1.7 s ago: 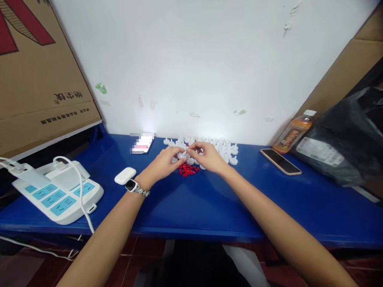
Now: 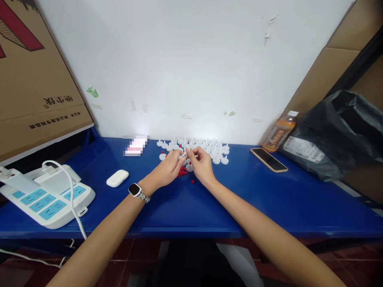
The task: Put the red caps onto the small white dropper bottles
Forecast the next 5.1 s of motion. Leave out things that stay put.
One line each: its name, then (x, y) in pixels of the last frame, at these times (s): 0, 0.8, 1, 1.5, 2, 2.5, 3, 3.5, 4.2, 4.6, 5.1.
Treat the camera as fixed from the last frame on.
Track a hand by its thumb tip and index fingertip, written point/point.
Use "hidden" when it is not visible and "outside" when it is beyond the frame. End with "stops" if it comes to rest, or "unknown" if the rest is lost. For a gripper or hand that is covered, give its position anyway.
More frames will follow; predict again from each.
small white dropper bottle: (183, 157) (185, 159) (185, 158) (179, 153) (168, 151) hidden hidden hidden hidden hidden hidden
small white dropper bottle: hidden hidden hidden hidden hidden hidden hidden (168, 148) (175, 155) stops
small red cap: (186, 152) (186, 153) (188, 151) (183, 147) (168, 145) hidden hidden hidden hidden hidden hidden
small red cap: (193, 182) (193, 182) (193, 182) (193, 182) (193, 182) (193, 182) (193, 182) (193, 182) (190, 179) (180, 147) (177, 149)
left hand: (185, 159)/(186, 159) (189, 163)/(189, 166) (187, 162)/(189, 155) (181, 158)/(178, 138) (161, 151)/(162, 153) (162, 152)/(164, 156) (165, 153)/(164, 148) (166, 153)/(164, 149) (179, 159)/(178, 157) stops
right hand: (187, 149)/(189, 156) (188, 152)/(193, 158) (189, 150)/(189, 160) (185, 145)/(187, 148) (170, 147)/(168, 148) (171, 146)/(172, 147) (170, 140)/(172, 142) (170, 144)/(170, 146) (193, 182)/(191, 180) (182, 148)/(180, 149) (179, 147)/(177, 149)

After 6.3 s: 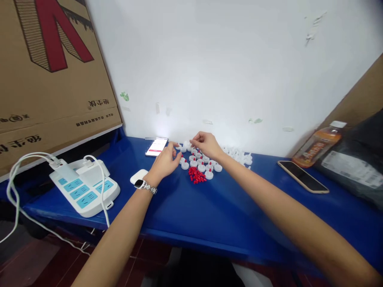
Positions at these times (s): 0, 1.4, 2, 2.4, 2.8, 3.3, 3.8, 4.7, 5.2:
small white dropper bottle: hidden (196, 159) (197, 161) (202, 166) (204, 168) (205, 162) (212, 181) (212, 174) (212, 174)
small red cap: hidden hidden (205, 176) (209, 162) (209, 164) (209, 157) (212, 174) (213, 169) (213, 169)
left hand: (182, 154)/(180, 148) (201, 162)/(200, 161) (202, 164)/(199, 166) (207, 170)/(206, 170) (209, 172)/(208, 174) (208, 166)/(208, 151) (195, 155)/(196, 157) (177, 151)/(180, 152) (186, 152)/(187, 143)
right hand: (191, 141)/(194, 143) (205, 158)/(204, 161) (206, 178)/(206, 179) (211, 161)/(209, 163) (209, 162)/(209, 165) (211, 157)/(210, 164) (212, 177)/(214, 176) (191, 143)/(191, 143) (192, 142)/(191, 143)

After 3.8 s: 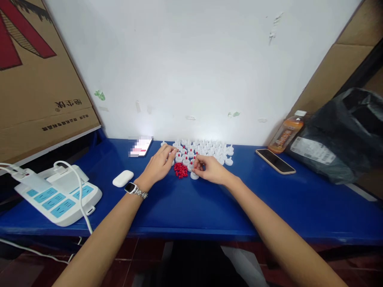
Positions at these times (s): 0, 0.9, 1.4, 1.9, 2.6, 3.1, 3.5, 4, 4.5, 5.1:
small white dropper bottle: hidden hidden (169, 144) (170, 151) (173, 155) (186, 162) (185, 160) (185, 160) (194, 169) (193, 163)
small red cap: hidden hidden hidden hidden (186, 164) (188, 156) (188, 154) (188, 153) (195, 163) (193, 157)
left hand: (176, 151)/(179, 154) (160, 150)/(163, 150) (168, 150)/(168, 141) (176, 154)/(175, 153) (180, 156)/(179, 155) (191, 164)/(192, 163) (189, 163)/(192, 159) (190, 164)/(189, 145) (171, 154)/(170, 150) (169, 157)/(169, 155)
right hand: (195, 171)/(197, 170) (175, 141)/(176, 140) (174, 139)/(173, 141) (186, 172)/(188, 173) (188, 164)/(188, 166) (189, 152)/(190, 156) (190, 152)/(190, 156) (189, 154)/(192, 155) (197, 167)/(195, 167) (195, 162)/(191, 160)

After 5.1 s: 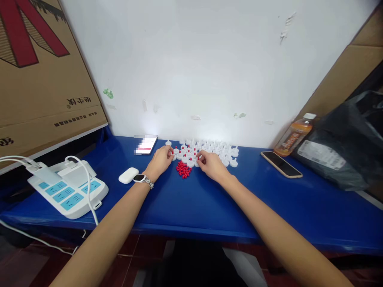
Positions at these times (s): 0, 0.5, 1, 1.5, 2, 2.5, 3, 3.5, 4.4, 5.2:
small white dropper bottle: (168, 143) (168, 143) (167, 144) (175, 151) (179, 155) (179, 155) (185, 159) (191, 161) (198, 164) hidden
small red cap: hidden hidden hidden hidden hidden (187, 174) (195, 156) (194, 156) (198, 159) hidden
left hand: (173, 156)/(174, 154) (168, 152)/(168, 151) (166, 156)/(166, 157) (181, 155)/(181, 145) (182, 157)/(183, 155) (183, 157)/(185, 155) (188, 161)/(188, 160) (193, 165)/(195, 160) (183, 155)/(180, 160) (176, 149)/(177, 153)
right hand: (200, 162)/(196, 159) (196, 146)/(194, 144) (167, 140)/(168, 141) (179, 144)/(179, 147) (190, 176)/(188, 176) (188, 176)/(187, 177) (194, 156)/(196, 158) (194, 155)/(196, 157) (198, 164)/(198, 160) (179, 182)/(182, 176)

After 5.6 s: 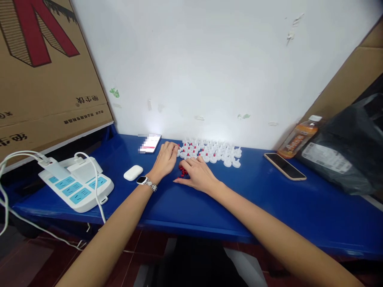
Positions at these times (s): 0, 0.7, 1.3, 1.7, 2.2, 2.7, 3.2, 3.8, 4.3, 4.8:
small white dropper bottle: hidden hidden (186, 140) (190, 154) (190, 156) (195, 160) (196, 162) (196, 159) (202, 155) (201, 167)
small red cap: hidden hidden hidden hidden (197, 171) (201, 155) (200, 156) (200, 153) (204, 149) (202, 162)
left hand: (177, 147)/(180, 151) (176, 147)/(179, 150) (176, 149)/(177, 150) (193, 157)/(194, 153) (193, 158)/(193, 157) (199, 166)/(198, 164) (198, 167)/(201, 161) (199, 165)/(201, 149) (205, 166)/(201, 142) (183, 148)/(183, 148)
right hand: (175, 180)/(182, 169) (187, 152)/(190, 153) (188, 137)/(188, 138) (193, 149)/(193, 151) (199, 173)/(199, 174) (201, 156)/(200, 155) (202, 156)/(203, 158) (201, 155)/(198, 157) (206, 149)/(209, 152) (203, 164)/(201, 164)

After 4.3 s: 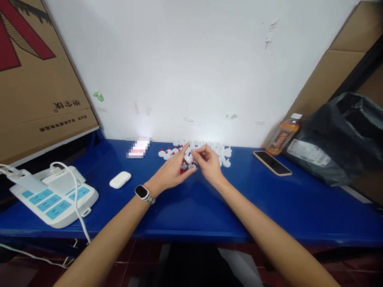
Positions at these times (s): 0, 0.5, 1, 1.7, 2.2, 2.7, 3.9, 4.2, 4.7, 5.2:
small white dropper bottle: (189, 159) (191, 170) stops
small white dropper bottle: hidden hidden (181, 143) (169, 154) (157, 155) (176, 161) (180, 159) (177, 157) (172, 145) (172, 146)
small red cap: (191, 152) (192, 164) stops
small red cap: hidden hidden hidden hidden (170, 176) (183, 153) (182, 151) (179, 153) (172, 140) (172, 143)
left hand: (193, 169)/(189, 145) (171, 152)/(172, 152) (165, 154)/(168, 153) (173, 158)/(172, 146) (164, 156)/(161, 157) (180, 165)/(180, 163) (183, 165)/(183, 146) (181, 163)/(178, 144) (175, 163)/(177, 157) (175, 161)/(176, 158)
right hand: (194, 152)/(197, 155) (193, 167)/(191, 166) (180, 142)/(180, 141) (170, 146)/(173, 151) (169, 178)/(171, 177) (183, 151)/(184, 154) (182, 152)/(183, 157) (178, 152)/(182, 155) (173, 140)/(172, 141) (180, 140)/(179, 141)

